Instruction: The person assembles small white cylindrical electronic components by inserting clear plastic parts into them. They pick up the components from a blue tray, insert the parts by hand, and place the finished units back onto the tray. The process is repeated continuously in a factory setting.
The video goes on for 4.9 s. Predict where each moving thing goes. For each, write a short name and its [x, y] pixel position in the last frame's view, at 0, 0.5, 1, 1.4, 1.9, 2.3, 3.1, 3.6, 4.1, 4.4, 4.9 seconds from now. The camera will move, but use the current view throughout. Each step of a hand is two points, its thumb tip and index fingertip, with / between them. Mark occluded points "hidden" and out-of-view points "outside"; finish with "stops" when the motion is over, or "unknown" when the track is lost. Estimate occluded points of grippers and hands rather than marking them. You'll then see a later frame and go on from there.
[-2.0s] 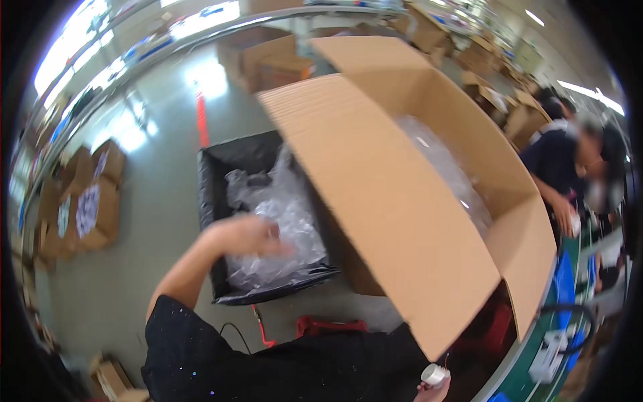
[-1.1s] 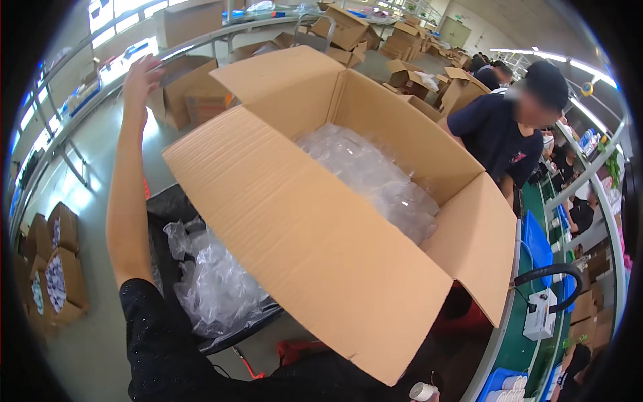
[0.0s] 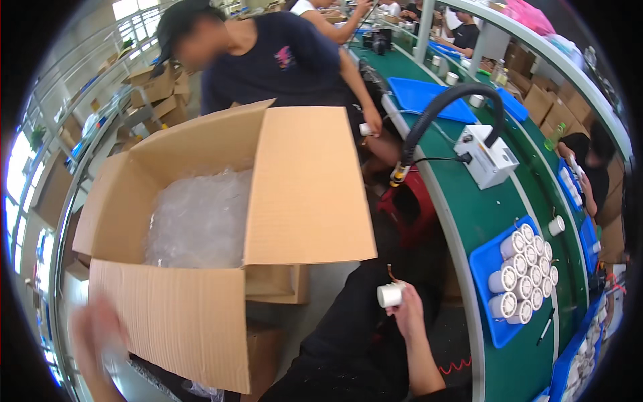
white cylindrical component with wire: [390, 294] [416, 315] [437, 334] [452, 322] [440, 332] [433, 327] [432, 333] [442, 329] [448, 333] [446, 338] [482, 382]
clear plastic cover: [111, 340] [369, 309] [405, 206] [416, 305] [412, 324] [426, 325] [430, 333] [440, 329] [447, 332] [445, 339] [481, 381]
left hand: [102, 307]/[108, 293] [352, 309]/[349, 288] [384, 205]/[378, 190] [378, 323]/[386, 290] [374, 342]/[393, 314] [384, 348]/[399, 317] [398, 356]/[405, 324] [389, 347]/[407, 313] [401, 332]/[398, 312] [390, 311]/[412, 326] [412, 340]/[431, 324]
right hand: [406, 289]/[396, 282] [404, 308]/[396, 298] [417, 332]/[414, 318] [417, 337]/[424, 311] [413, 354]/[415, 325] [405, 350]/[415, 320] [405, 356]/[419, 324] [430, 331]/[412, 323] [431, 340]/[421, 329] [397, 370]/[433, 325] [412, 366]/[441, 346]

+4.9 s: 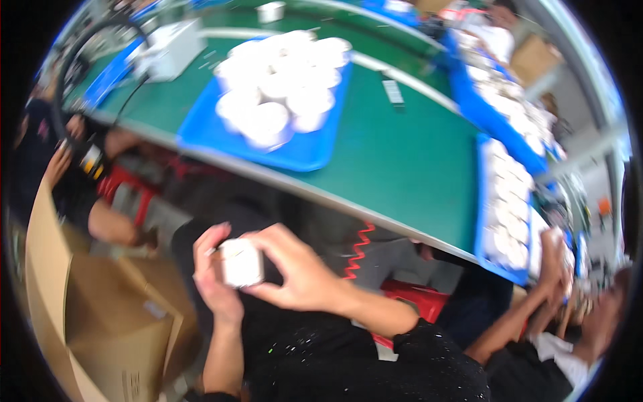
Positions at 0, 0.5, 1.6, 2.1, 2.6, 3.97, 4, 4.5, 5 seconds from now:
white cylindrical component with wire: [241, 262] [329, 309] [405, 58] [322, 24] stops
clear plastic cover: [241, 262] [328, 309] [404, 58] [320, 24] stops
white cylindrical component with wire: [237, 109] [237, 109] [237, 109] [232, 106] [196, 114] [204, 217] [212, 218] [224, 223] [212, 253]
clear plastic cover: hidden hidden hidden hidden hidden [136, 202] [139, 192] [183, 239] [194, 269]
left hand: [194, 273]/[221, 230] [165, 271]/[249, 211] [79, 357]/[69, 348] [93, 323]/[80, 304] unknown
right hand: [253, 286]/[246, 241] [288, 306]/[279, 202] [404, 58]/[422, 57] [243, 121]/[231, 83] [206, 132]/[206, 89] [201, 203]/[196, 207] [210, 209]/[205, 212] [228, 234]/[211, 207] [225, 269]/[190, 243]

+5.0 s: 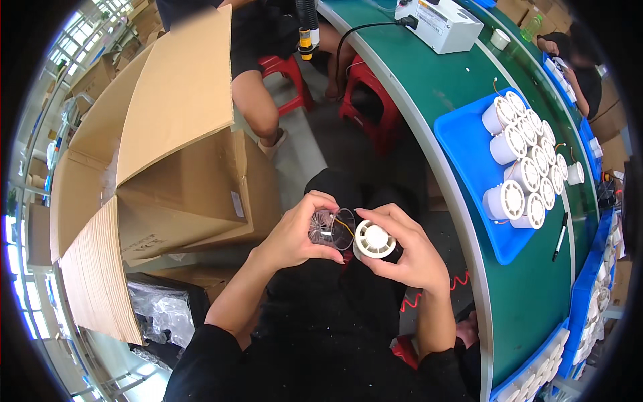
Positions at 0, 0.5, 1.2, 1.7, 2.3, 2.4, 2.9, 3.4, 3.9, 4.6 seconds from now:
white cylindrical component with wire: [374, 240] [364, 243] [335, 242] [342, 247] [327, 239] [326, 238] [324, 232] [324, 236] [325, 245] [328, 241]
clear plastic cover: [333, 228] [327, 234] [330, 238] [339, 245] [330, 235] [330, 233] [327, 228] [324, 233] [325, 243] [332, 238]
left hand: [342, 265]/[333, 206] [344, 269]/[333, 212] [326, 231]/[319, 220] [325, 239]/[320, 236] [311, 220]/[313, 218] [311, 222]/[312, 217] [308, 211]/[307, 210] [303, 217]/[304, 215] [310, 245]/[300, 231] [318, 275]/[333, 201]
right hand: [369, 261]/[361, 213] [367, 262]/[364, 218] [340, 268]/[351, 221] [344, 265]/[352, 228] [330, 264]/[349, 217] [329, 263]/[350, 215] [335, 260]/[350, 207] [334, 264]/[348, 213] [335, 272]/[347, 226] [332, 276]/[358, 210]

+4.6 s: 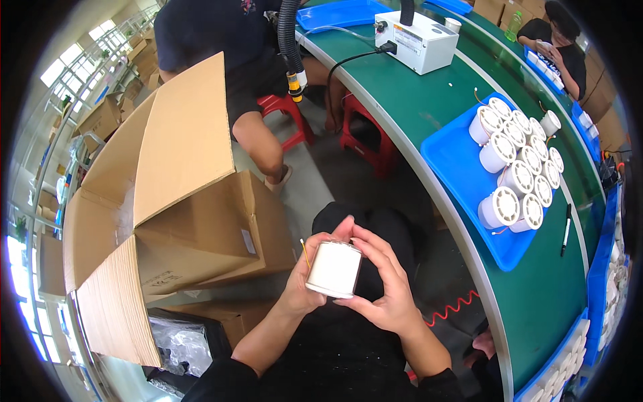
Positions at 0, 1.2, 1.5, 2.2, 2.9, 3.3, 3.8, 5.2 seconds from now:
white cylindrical component with wire: [335, 269] [355, 265] [425, 294] [587, 181] [580, 147] stops
clear plastic cover: [336, 266] [356, 263] [428, 289] [586, 182] [580, 147] stops
white cylindrical component with wire: [497, 152] [497, 152] [497, 152] [497, 152] [495, 160] [502, 133] [355, 218] [298, 133]
clear plastic cover: hidden hidden hidden hidden hidden hidden [115, 249] [287, 279]
left hand: [323, 300]/[333, 232] [306, 239]/[355, 234] [384, 251]/[424, 256] outside [120, 248]/[117, 243] [143, 267]/[143, 243] [119, 252]/[114, 237] [265, 282]/[292, 281]
right hand: [338, 301]/[356, 238] [346, 292]/[368, 236] [416, 315]/[428, 272] [584, 174]/[595, 183] [504, 180]/[497, 136] [512, 154]/[521, 123] [380, 200]/[345, 205] [310, 116]/[293, 124]

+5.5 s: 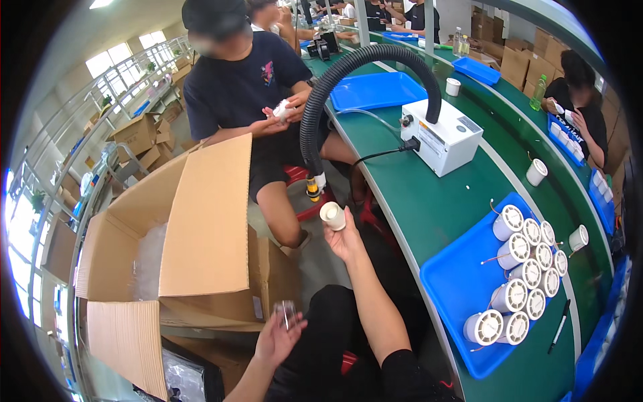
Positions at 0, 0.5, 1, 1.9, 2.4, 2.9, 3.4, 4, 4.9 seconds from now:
white cylindrical component with wire: [333, 216] [369, 301] [368, 343] [357, 371] [360, 372] [372, 360] [375, 366] [350, 373] [262, 384]
clear plastic cover: [285, 314] [326, 208] [327, 298] [346, 360] [355, 366] [364, 351] [366, 355] [339, 362] [133, 350]
left hand: [272, 314]/[288, 309] [312, 196]/[329, 202] [321, 297]/[324, 272] [342, 381]/[356, 339] [350, 392]/[359, 344] [353, 377]/[361, 327] [361, 377]/[368, 332] [340, 380]/[346, 351] [132, 345]/[149, 360]
right hand: [347, 208]/[333, 211] [378, 295]/[372, 291] [362, 345]/[361, 321] [350, 386]/[376, 349] [352, 394]/[378, 348] [400, 342]/[365, 345] [405, 345]/[361, 354] [377, 348]/[354, 354] [309, 318]/[307, 339]

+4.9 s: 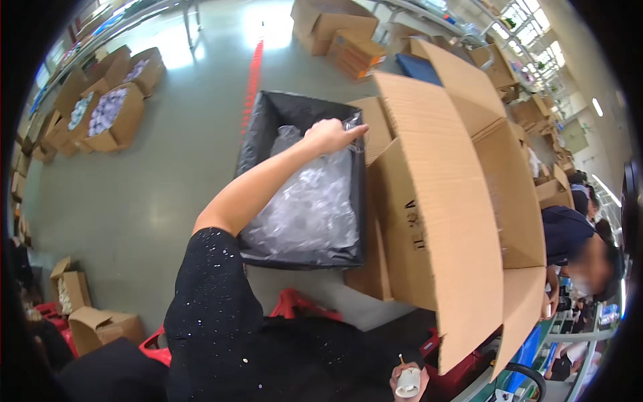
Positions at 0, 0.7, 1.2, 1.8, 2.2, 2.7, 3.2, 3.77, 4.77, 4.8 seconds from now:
white cylindrical component with wire: [408, 382] [378, 389] [364, 384] [435, 356] [468, 330] [393, 387] [403, 396] [409, 396] [404, 383] [404, 383]
clear plastic cover: hidden hidden hidden [514, 267] [478, 320] [462, 337] [444, 357] [409, 371] stops
left hand: [366, 131]/[334, 141] [351, 15]/[360, 19] [426, 168]/[434, 149] [501, 297]/[523, 241] [390, 359]/[386, 370] [474, 333]/[469, 336] [452, 354]/[449, 352] [396, 381]/[416, 376] [407, 372]/[416, 369] [407, 372]/[416, 369]
right hand: [426, 371]/[405, 366] [392, 386]/[382, 378] [377, 387]/[372, 377] [436, 366]/[437, 356] [472, 338]/[471, 329] [396, 392]/[405, 383] [403, 396]/[414, 393] [408, 395]/[420, 389] [397, 384]/[411, 385] [397, 384]/[412, 385]

